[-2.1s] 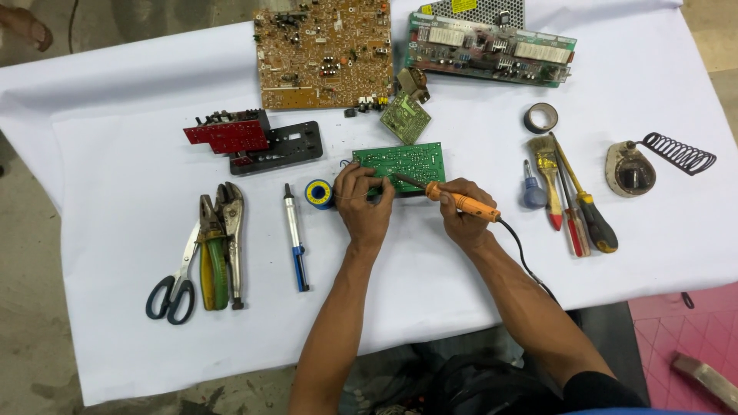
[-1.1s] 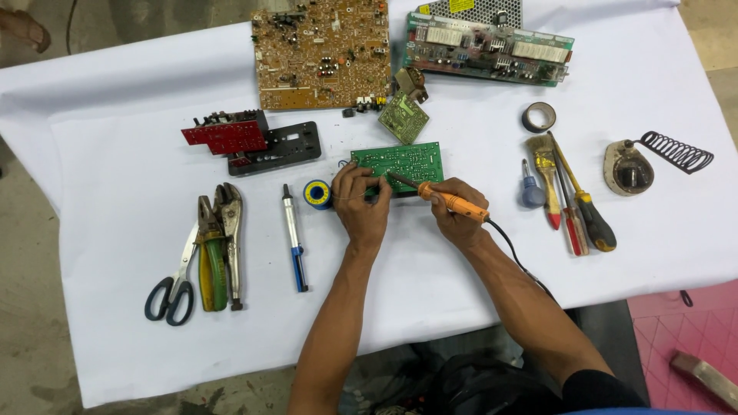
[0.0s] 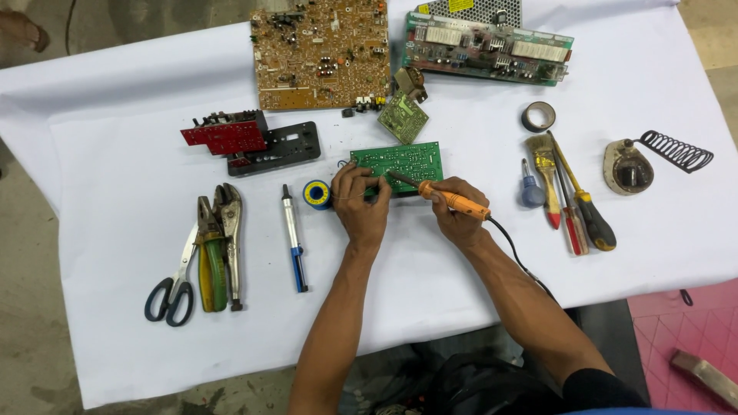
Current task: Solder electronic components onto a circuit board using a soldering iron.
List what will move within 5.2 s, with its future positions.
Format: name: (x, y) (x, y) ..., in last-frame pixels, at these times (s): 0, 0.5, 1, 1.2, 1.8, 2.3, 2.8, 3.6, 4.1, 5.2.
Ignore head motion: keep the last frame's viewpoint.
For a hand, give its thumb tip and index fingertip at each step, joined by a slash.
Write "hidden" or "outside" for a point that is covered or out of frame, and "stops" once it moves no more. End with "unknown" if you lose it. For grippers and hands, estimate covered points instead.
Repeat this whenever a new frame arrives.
orange soldering iron: (439, 195) (441, 195) (463, 175) (490, 160) outside outside (710, 142) (705, 133) stops
blue and yellow solder spool: (317, 195) (317, 195) (317, 195) (317, 195) (317, 195) (317, 195) (317, 195) (329, 177) (329, 184) (387, 203)
left hand: (377, 177)/(376, 184) (378, 177)/(377, 184) (379, 177)/(378, 181) (376, 176)/(374, 181) (361, 183)/(361, 186) (359, 184)/(359, 186) (362, 184)/(364, 188) (377, 196)/(370, 193) (341, 196)/(309, 179) (390, 227)/(372, 197)
right hand: (433, 190)/(434, 185) (435, 189)/(436, 184) (465, 174)/(458, 167) (525, 162)/(497, 154) outside outside (736, 144)/(724, 143) (329, 204)/(316, 173) (327, 185)/(323, 170) (401, 196)/(399, 195)

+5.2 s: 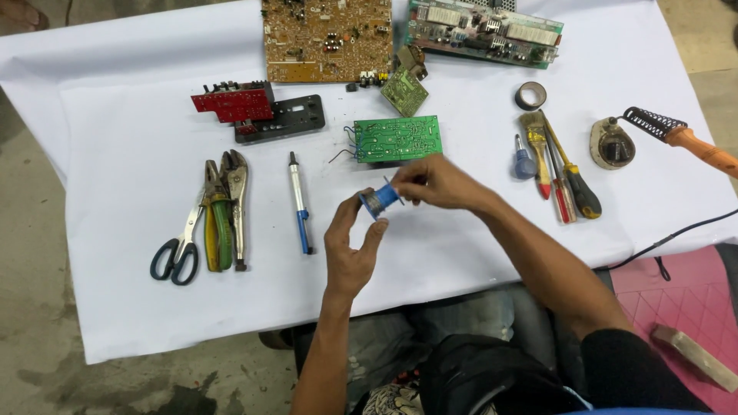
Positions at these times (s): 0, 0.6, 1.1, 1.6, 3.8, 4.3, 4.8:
blue and yellow solder spool: (381, 198) (365, 190) (343, 188) (314, 166) (355, 63) stops
left hand: (383, 219)/(366, 189) (360, 210)/(365, 195) (354, 203)/(340, 184) (320, 181)/(324, 161) unknown
right hand: (394, 190)/(392, 189) (392, 209)/(388, 203) (358, 197)/(364, 190) (326, 173)/(327, 171) (509, 207)/(505, 184) (503, 192)/(499, 169) (462, 147)/(462, 102)

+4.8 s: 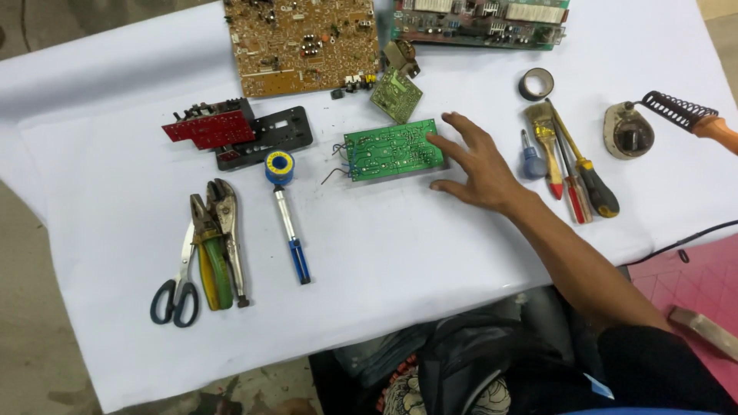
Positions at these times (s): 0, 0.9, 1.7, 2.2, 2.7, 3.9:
green rectangular circuit board with wires: (393, 151) (384, 167) (390, 178) (387, 178) (390, 184) (369, 147)
right hand: (435, 183)/(429, 137) (418, 144)/(418, 147) (427, 158)/(425, 138) (407, 201)/(408, 152) (409, 204)/(413, 152) (538, 289)/(520, 223)

